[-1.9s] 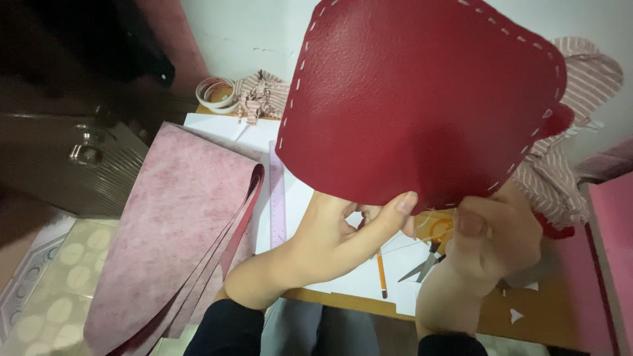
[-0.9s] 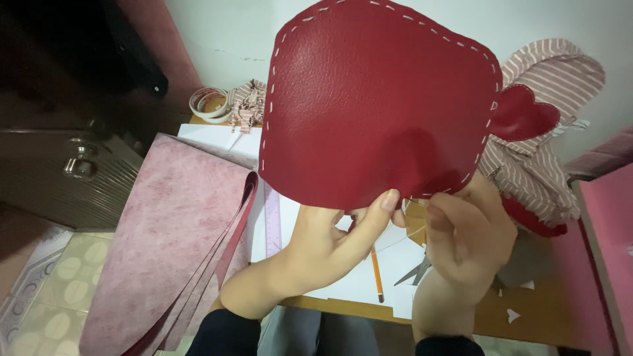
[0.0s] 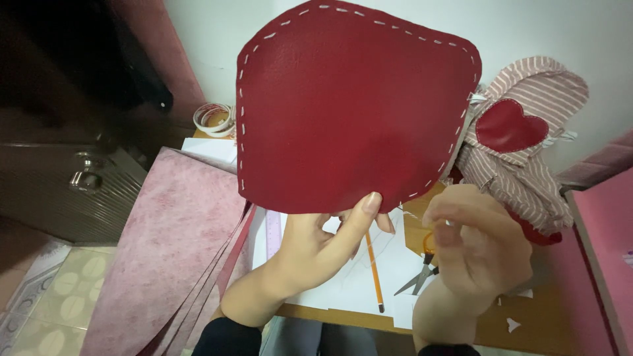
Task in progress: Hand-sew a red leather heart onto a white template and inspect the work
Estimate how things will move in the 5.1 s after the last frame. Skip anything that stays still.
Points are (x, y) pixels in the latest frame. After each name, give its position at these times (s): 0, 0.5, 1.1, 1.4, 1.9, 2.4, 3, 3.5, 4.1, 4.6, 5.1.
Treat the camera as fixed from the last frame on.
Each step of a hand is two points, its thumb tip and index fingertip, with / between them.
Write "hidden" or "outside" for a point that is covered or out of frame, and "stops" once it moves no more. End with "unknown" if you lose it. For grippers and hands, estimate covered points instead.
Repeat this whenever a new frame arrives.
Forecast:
red leather panel with white backing: (354, 109) (366, 152) (371, 173) (374, 170) (362, 110) (364, 117) (361, 112) (360, 119) (360, 91) (343, 88) (363, 110)
sewing needle with white thread: (415, 216) (408, 202) (395, 200) (396, 204) (378, 211) (370, 207) (363, 204) (365, 196) (367, 184) (461, 140) (452, 169)
left hand: (374, 200)/(384, 221) (384, 205)/(389, 208) (376, 214)/(382, 192) (378, 212)/(388, 220) (355, 192)/(356, 227) (354, 180)/(375, 160) (349, 177)/(366, 176) (341, 179)/(361, 171) (343, 162)/(354, 144) (338, 157)/(349, 125) (351, 168)/(357, 129)
right hand: (441, 223)/(446, 213) (430, 203)/(420, 207) (407, 203)/(413, 210) (409, 199)/(411, 206) (408, 197)/(400, 217) (377, 200)/(391, 180) (382, 193)/(385, 176) (415, 170)/(415, 156) (434, 159)/(438, 136) (450, 151)/(447, 138) (465, 159)/(457, 153)

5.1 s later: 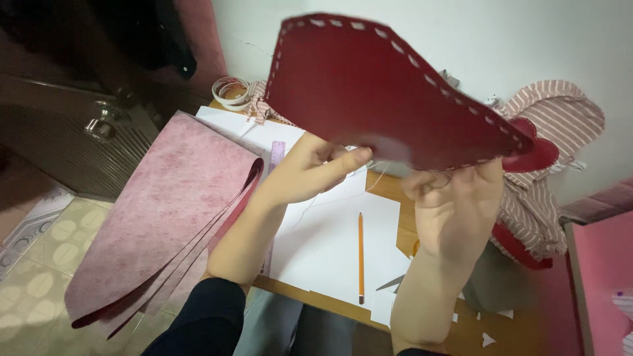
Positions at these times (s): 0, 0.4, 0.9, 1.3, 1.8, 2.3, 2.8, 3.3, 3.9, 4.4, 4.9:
red leather panel with white backing: (381, 99) (443, 70) (597, 76) (627, 90) outside outside (597, 74) (576, 70) (384, 87) (291, 45) (272, 37)
sewing needle with white thread: (457, 170) (471, 167) (553, 138) (590, 149) (596, 152) (587, 151) (569, 144) (519, 134) (533, 147) (545, 159) (481, 187)
left hand: (359, 155)/(372, 118) (361, 162)/(390, 132) (217, 233)/(279, 193) (174, 251)/(241, 211) (246, 235)/(276, 216) (277, 217)/(294, 206) (311, 190)/(311, 194) (259, 311)/(297, 303) (351, 161)/(357, 146) (289, 108)/(297, 109) (275, 101)/(286, 90)
right hand: (472, 162)/(465, 155) (491, 169)/(495, 150) (580, 177)/(591, 161) (607, 189)/(621, 176) (612, 198)/(628, 184) (613, 196)/(628, 183) (603, 193)/(616, 172) (556, 176)/(568, 160) (447, 169)/(455, 145) (517, 172)/(516, 171) (578, 207)/(567, 226)

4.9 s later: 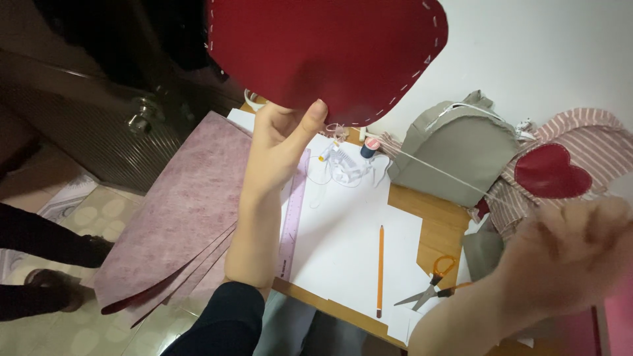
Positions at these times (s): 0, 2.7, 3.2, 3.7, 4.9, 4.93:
red leather panel with white backing: (324, 44) (162, 54) (155, 43) (357, 44) (424, 181) (423, 181)
left hand: (321, 106)/(330, 95) (189, 57)/(197, 76) (190, 59)/(196, 75) (349, 119)/(345, 85) (362, 135)/(381, 104) (367, 141)/(380, 99)

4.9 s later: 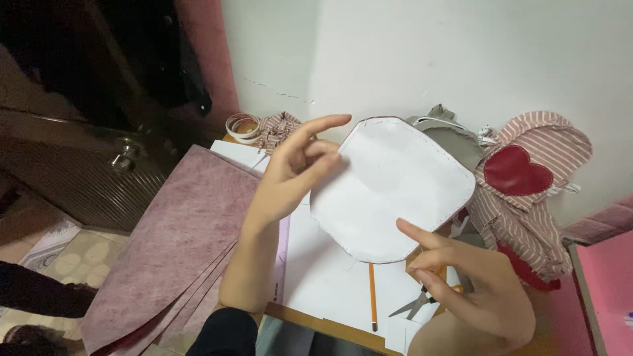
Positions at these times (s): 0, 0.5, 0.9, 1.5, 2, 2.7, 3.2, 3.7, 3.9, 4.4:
red leather panel with white backing: (391, 188) (370, 201) (362, 234) (348, 195) (372, 230) (367, 217) (382, 209) (369, 173) (361, 174) (368, 176)
left hand: (336, 157)/(343, 118) (346, 167)/(358, 160) (362, 209)/(379, 206) (349, 178)/(355, 166) (355, 206)/(368, 207) (344, 192)/(358, 199) (351, 189)/(367, 192) (348, 167)/(362, 158) (343, 159)/(357, 152) (344, 166)/(357, 167)
right hand: (423, 273)/(416, 282) (465, 267)/(448, 260) (442, 226)/(431, 220) (493, 215)/(490, 211) (411, 223)/(396, 222) (437, 240)/(427, 236) (418, 233)/(408, 234) (441, 256)/(435, 250) (442, 267)/(439, 258) (416, 224)/(407, 221)

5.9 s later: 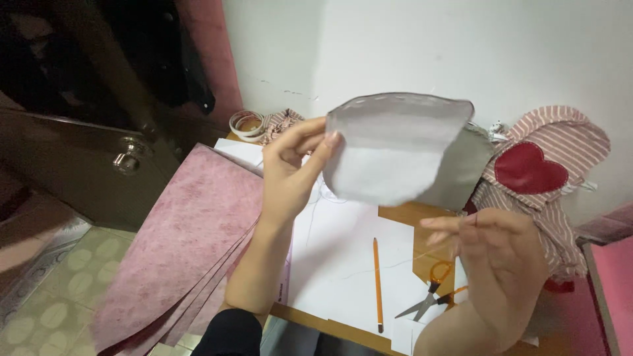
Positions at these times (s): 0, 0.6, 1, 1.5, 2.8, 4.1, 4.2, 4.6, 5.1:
red leather panel with white backing: (391, 146) (389, 209) (389, 231) (420, 199) (376, 216) (423, 172) (411, 144) (351, 89) (402, 103)
sewing needle with white thread: (463, 217) (415, 194) (426, 200) (450, 183) hidden (427, 212) (430, 209) (411, 202) (387, 193)
left hand: (335, 138)/(333, 121) (377, 186)/(389, 172) (381, 207)/(392, 191) (364, 210)/(381, 161) (370, 200)/(385, 192) (360, 180)/(334, 197) (349, 164)/(331, 188) (313, 131)/(313, 151) (349, 160)/(346, 176)
right hand: (471, 229)/(473, 223) (418, 197)/(419, 199) (425, 206)/(429, 207) (459, 185)/(465, 186) (397, 203)/(396, 203) (439, 213)/(440, 212) (445, 215)/(442, 214) (482, 227)/(483, 229) (403, 213)/(397, 203)

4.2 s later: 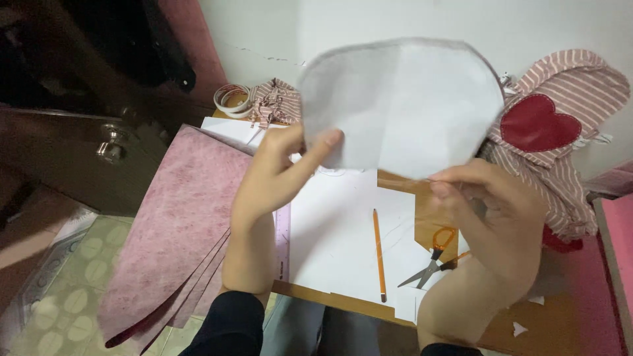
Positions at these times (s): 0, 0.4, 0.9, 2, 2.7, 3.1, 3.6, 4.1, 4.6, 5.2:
red leather panel with white backing: (401, 109) (328, 50) (385, 61) (441, 83) (444, 94) (430, 96) (429, 89) (409, 74) (414, 79) (431, 88)
sewing needle with white thread: (425, 179) (404, 173) (377, 165) (380, 180) (377, 185) (377, 184) (384, 180) (394, 175) (368, 180) (376, 179)
left hand: (334, 137)/(316, 164) (290, 103)/(293, 125) (331, 132)/(330, 151) (351, 152)/(344, 180) (352, 153)/(343, 183) (352, 151)/(341, 177) (358, 147)/(342, 164) (339, 137)/(333, 145) (343, 142)/(336, 155) (355, 148)/(344, 167)
right hand: (442, 184)/(438, 184) (481, 195)/(482, 197) (396, 185)/(389, 175) (387, 191)/(385, 212) (388, 193)/(389, 207) (388, 196)/(392, 209) (391, 187)/(391, 200) (402, 177)/(403, 175) (383, 182)/(382, 179) (389, 189)/(393, 198)

